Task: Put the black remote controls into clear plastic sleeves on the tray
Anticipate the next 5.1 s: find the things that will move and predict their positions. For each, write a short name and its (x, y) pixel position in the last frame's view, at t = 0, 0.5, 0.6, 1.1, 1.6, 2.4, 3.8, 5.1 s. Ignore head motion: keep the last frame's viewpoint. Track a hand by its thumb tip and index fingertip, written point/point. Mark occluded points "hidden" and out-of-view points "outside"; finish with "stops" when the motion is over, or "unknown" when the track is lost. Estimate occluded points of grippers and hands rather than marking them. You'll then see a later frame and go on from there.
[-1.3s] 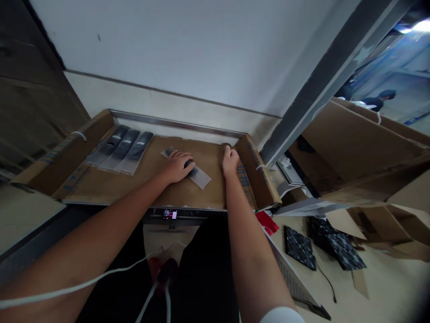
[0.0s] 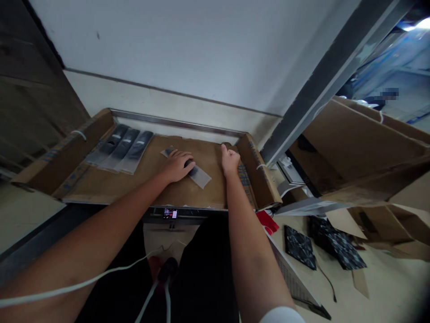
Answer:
left hand: (194, 163)/(194, 161) (194, 163)/(194, 161) (194, 163)/(194, 161) (194, 163)/(194, 161) (194, 162)/(194, 160) (184, 155)/(180, 150) (185, 155)/(182, 151) (173, 150)/(180, 147)
right hand: (223, 144)/(228, 157) (224, 144)/(228, 157) (224, 144)/(228, 157) (223, 145)/(227, 157) (222, 146)/(228, 158) (222, 148)/(227, 158) (222, 148)/(227, 157) (194, 160)/(200, 166)

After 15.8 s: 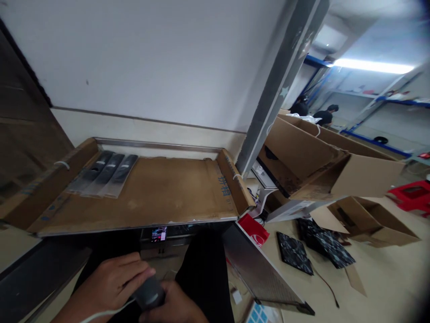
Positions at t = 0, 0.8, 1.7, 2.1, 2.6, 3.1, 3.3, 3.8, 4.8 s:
black remote control: (150, 294) (175, 262) (212, 172) (217, 171) stops
clear plastic sleeve: (146, 289) (168, 237) (164, 164) (167, 167) (169, 168) (167, 168) (166, 170) (166, 170) (156, 179)
black remote control: (124, 169) (124, 169) (124, 169) (124, 169) (124, 169) (124, 169) (124, 169) (124, 169) (128, 176)
clear plastic sleeve: (120, 177) (120, 177) (120, 177) (120, 177) (120, 177) (120, 177) (120, 177) (120, 177) (123, 187)
right hand: outside/(144, 305) (158, 286)/(169, 265) (212, 182)/(218, 177) (215, 176)/(215, 170) (206, 175)/(204, 170) (191, 178)/(189, 174) (192, 179)/(188, 179) (175, 189)/(175, 184) (189, 171)/(189, 176)

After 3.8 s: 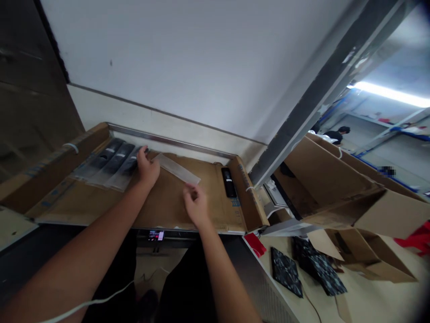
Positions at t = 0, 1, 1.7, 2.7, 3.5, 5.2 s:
clear plastic sleeve: (177, 170) (165, 177) stops
black remote control: (130, 161) (137, 170) (128, 168) (128, 169) (125, 170) (183, 263)
clear plastic sleeve: (126, 170) (131, 181) (126, 183) (125, 182) (124, 181) hidden
left hand: (156, 160)/(150, 149) (146, 170)/(136, 166) (137, 171)/(134, 170) (138, 170)/(134, 169) (134, 164)/(131, 167) unknown
right hand: (185, 192)/(185, 186) (201, 174)/(200, 180) unknown

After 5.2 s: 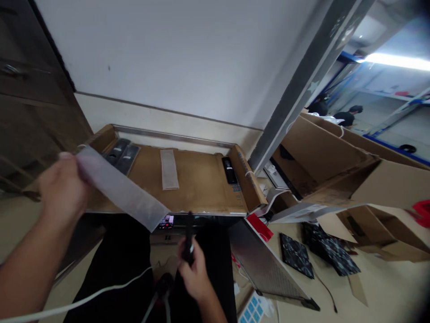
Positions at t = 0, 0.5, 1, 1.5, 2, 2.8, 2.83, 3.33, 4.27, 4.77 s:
black remote control: (189, 239) (213, 167) (218, 168) stops
right hand: (175, 258)/(180, 238) (211, 173)/(215, 161) (219, 169)/(217, 167) (217, 167)/(218, 166) (217, 169)/(218, 166) (187, 192)/(187, 198) (185, 199)/(184, 205) (168, 238)/(169, 221) (165, 242)/(166, 225) (168, 236)/(170, 222)

